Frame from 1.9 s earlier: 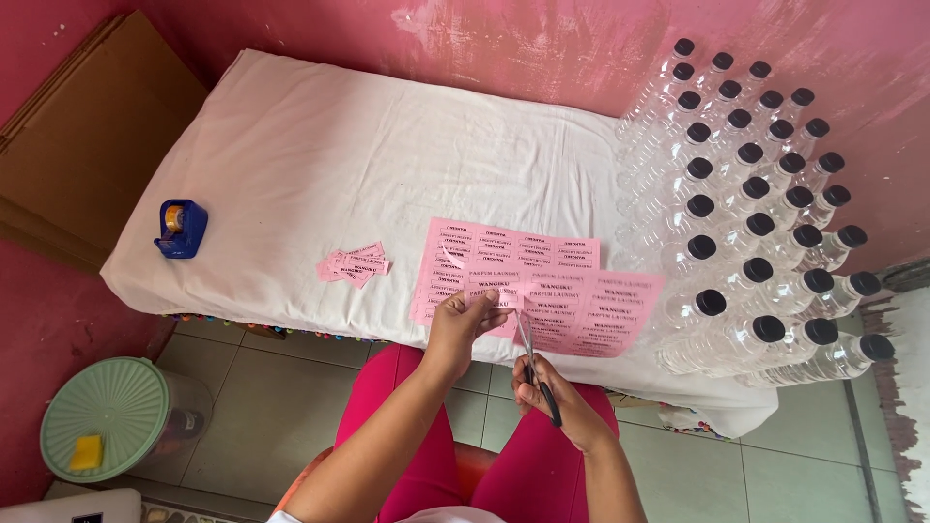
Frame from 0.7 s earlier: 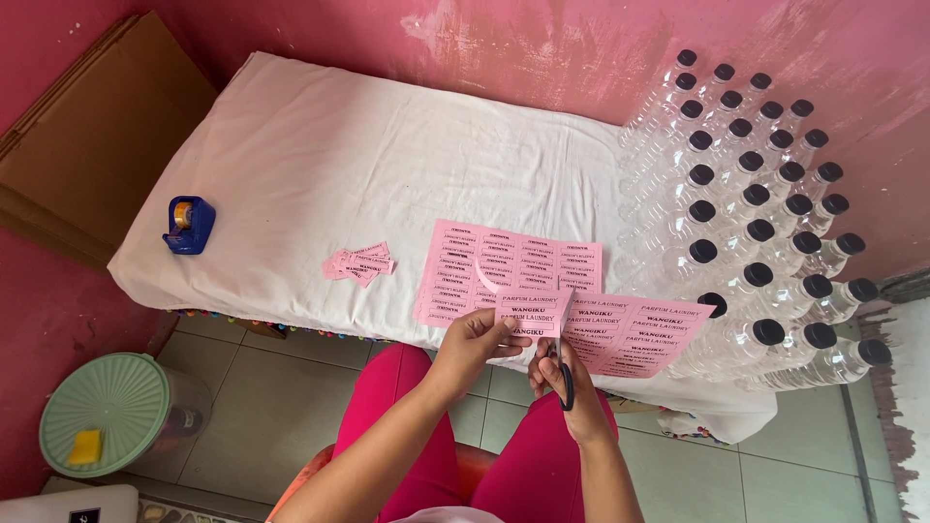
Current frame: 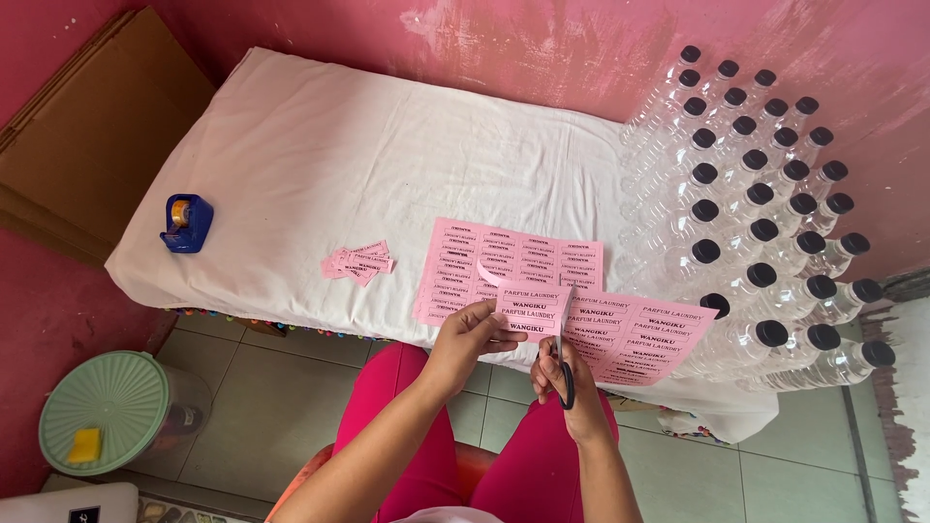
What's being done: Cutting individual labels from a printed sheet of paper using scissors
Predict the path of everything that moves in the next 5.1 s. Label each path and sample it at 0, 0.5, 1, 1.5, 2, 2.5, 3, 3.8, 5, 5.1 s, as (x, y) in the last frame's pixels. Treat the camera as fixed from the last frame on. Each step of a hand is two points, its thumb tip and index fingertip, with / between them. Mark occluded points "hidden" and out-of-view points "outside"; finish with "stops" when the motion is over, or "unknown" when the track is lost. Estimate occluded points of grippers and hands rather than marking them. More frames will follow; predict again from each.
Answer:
black-handled scissors: (561, 353) (560, 350) (559, 346) (559, 342) (558, 340) (559, 340) (558, 340) (558, 340) (532, 359) (533, 359)
pink label sheet with a trailing strip: (610, 333) (611, 330) (604, 323) (577, 299) (562, 296) (560, 296) (556, 297) (557, 297) (539, 282) (543, 282)
left hand: (505, 316)/(517, 313) (503, 313)/(516, 301) (501, 310)/(512, 296) (499, 307)/(511, 291) (499, 304)/(510, 290) (497, 305)/(506, 286) (498, 305)/(509, 287) (496, 305)/(504, 291) (512, 294)/(501, 295) (514, 291)/(504, 289)
right hand: (542, 355)/(542, 362) (541, 354)/(541, 361) (541, 350)/(542, 359) (541, 345)/(544, 355) (540, 346)/(542, 354) (539, 346)/(543, 354) (539, 346)/(542, 354) (537, 346)/(542, 356) (510, 375)/(512, 366) (511, 374)/(511, 365)

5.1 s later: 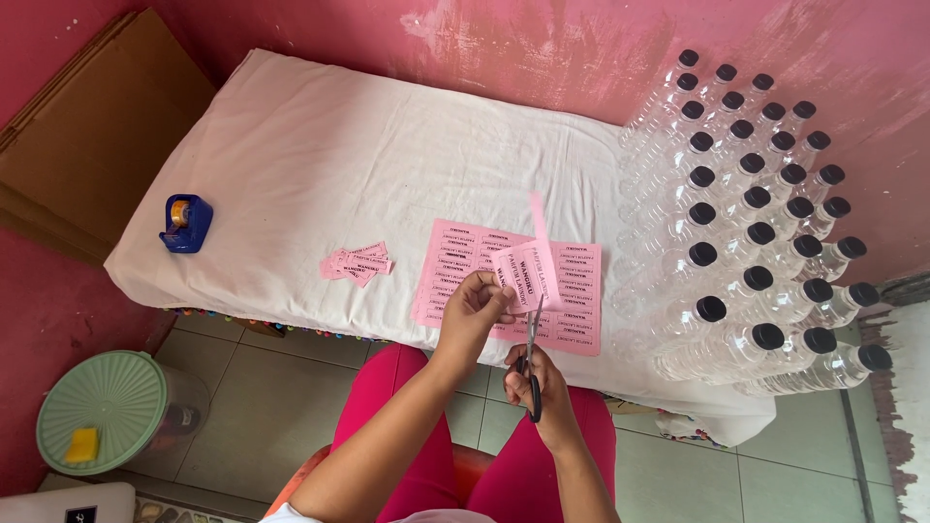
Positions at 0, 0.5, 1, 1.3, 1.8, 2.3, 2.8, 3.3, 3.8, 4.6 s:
black-handled scissors: (529, 360) (537, 356) (539, 354) (540, 353) stops
pink label sheet with a trailing strip: (539, 283) (560, 313) (557, 315) (559, 315) (562, 315) (560, 301) (562, 298) (560, 295) (565, 299) (568, 309)
left hand: (510, 292)/(500, 290) (530, 306)/(525, 281) (533, 317)/(528, 282) (534, 318)/(529, 283) (533, 317)/(526, 281) (536, 318)/(529, 284) (537, 320)/(532, 287) (530, 316)/(504, 278) (530, 316)/(517, 282) (531, 316)/(519, 281)
right hand: (507, 375)/(507, 366) (516, 370)/(514, 366) (520, 373)/(517, 365) (519, 373)/(520, 369) (521, 371)/(522, 371) (522, 373)/(523, 370) (524, 372)/(525, 373) (525, 368)/(525, 368) (523, 369)/(524, 371) (522, 370)/(525, 376)

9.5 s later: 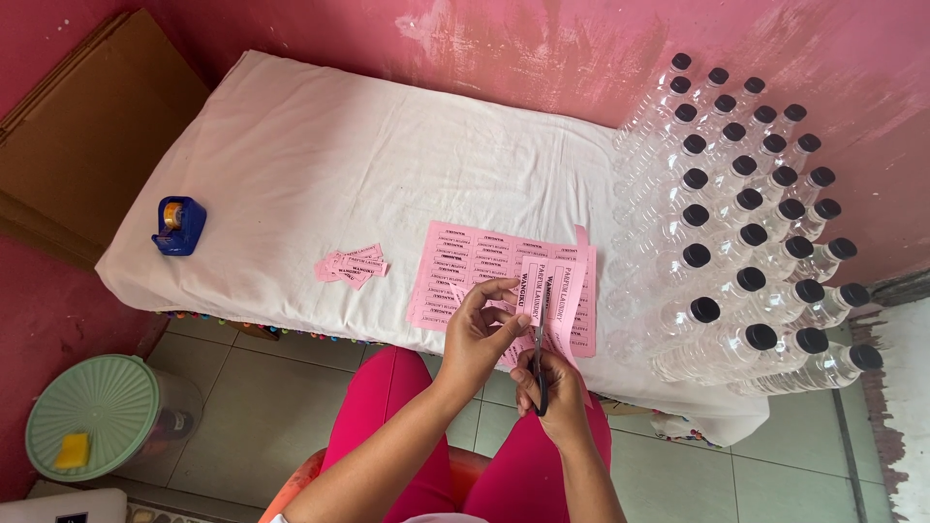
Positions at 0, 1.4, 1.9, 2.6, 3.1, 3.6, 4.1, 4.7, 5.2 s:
pink label sheet with a trailing strip: (564, 311) (563, 310) (563, 311) (562, 311) (553, 312) (541, 332) (540, 332) (541, 329) (541, 322)
left hand: (526, 317)/(515, 284) (527, 317)/(516, 282) (526, 316)/(516, 282) (527, 315)/(516, 281) (531, 323)/(521, 288) (535, 336)/(528, 300) (539, 339)/(533, 305) (539, 338)/(531, 302) (546, 330)/(535, 289)
right hand: (512, 369)/(518, 373) (512, 365)/(515, 370) (515, 365)/(516, 366) (511, 366)/(516, 368) (519, 364)/(521, 372) (525, 362)/(523, 362) (524, 361)/(528, 364) (523, 356)/(529, 362) (525, 343)/(531, 353)

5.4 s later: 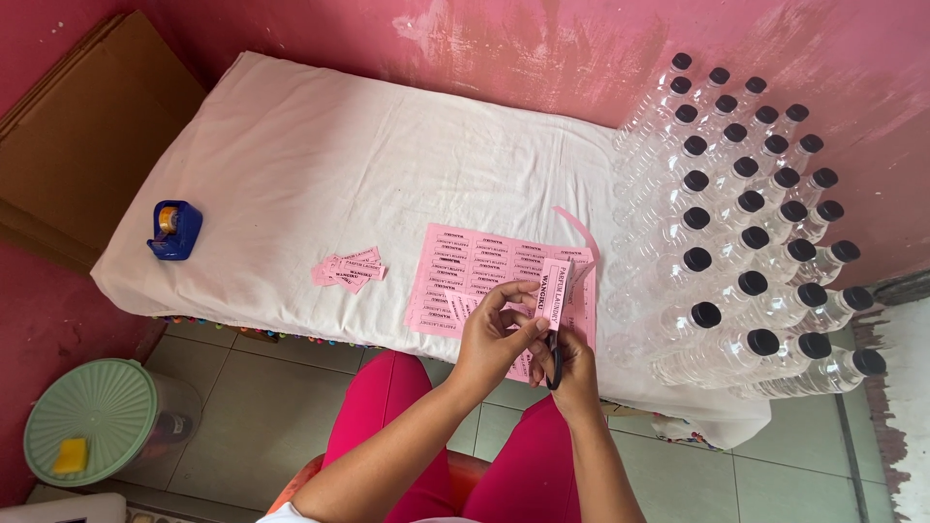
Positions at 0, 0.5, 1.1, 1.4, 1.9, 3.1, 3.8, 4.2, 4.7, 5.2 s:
black-handled scissors: (555, 334) (572, 303) (569, 300) (567, 299) (567, 302) (562, 289) (552, 289) (540, 306) (568, 297) (587, 295)
pink label sheet with a trailing strip: (538, 320) (541, 295) (538, 283) (538, 282) (535, 280) (535, 285) (514, 309) (514, 309) (517, 316) (524, 316)
single pink label: (552, 292) (579, 249) (580, 237) (578, 235) (572, 244) (564, 239) (507, 239) (411, 265) (366, 273) (366, 273)
left hand: (548, 325)/(535, 285) (568, 287)/(555, 252) (567, 283)/(554, 250) (567, 283)/(554, 248) (559, 285)/(548, 254) (549, 275)/(540, 246) (511, 268)/(500, 254) (420, 285)/(413, 282) (419, 291)/(414, 288) (473, 338)/(472, 317)
right hand: (528, 337)/(534, 346) (547, 304)/(553, 313) (543, 301)/(549, 309) (541, 302)/(548, 309) (541, 304)/(547, 311) (538, 297)/(543, 301) (529, 297)/(535, 298) (523, 329)/(550, 309) (553, 328)/(576, 305) (568, 312)/(579, 295)

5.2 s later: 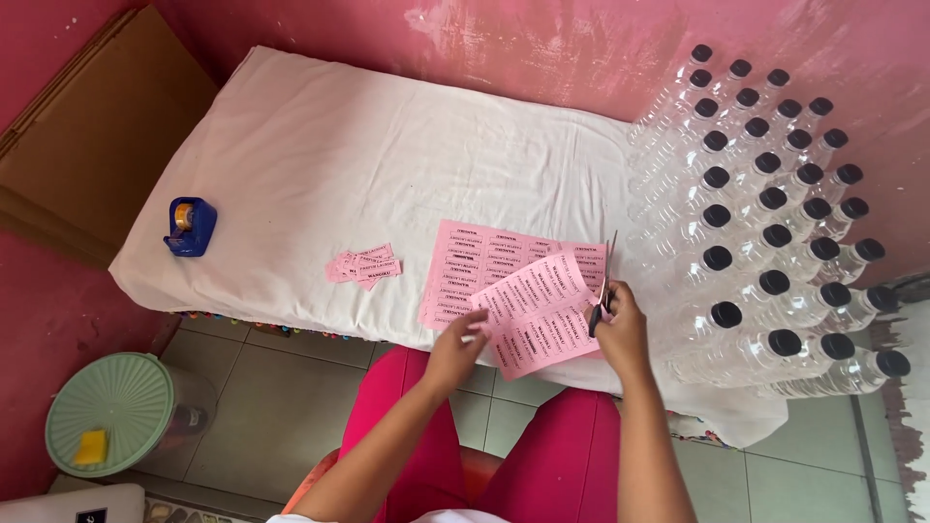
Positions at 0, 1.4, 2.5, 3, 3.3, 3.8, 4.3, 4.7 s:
black-handled scissors: (603, 291) (567, 370) (569, 371) (571, 367) (569, 365) (579, 358) (581, 351) (583, 350)
pink label sheet with a trailing strip: (539, 312) (530, 302) (565, 317) (573, 328) (579, 330) (590, 323) (591, 315) (578, 314)
left hand: (488, 334)/(486, 313) (508, 273)/(515, 286) (541, 302)/(551, 335) (548, 312)/(553, 347) (547, 313)/(547, 351) (524, 308)/(521, 324) (522, 306)/(523, 319) (522, 306)/(525, 317)
right hand: (583, 308)/(594, 291) (566, 395)/(537, 371) (557, 395)/(537, 367) (558, 396)/(536, 367) (557, 392)/(539, 368) (563, 384)/(553, 368) (564, 376)/(559, 366) (564, 373)/(558, 364)

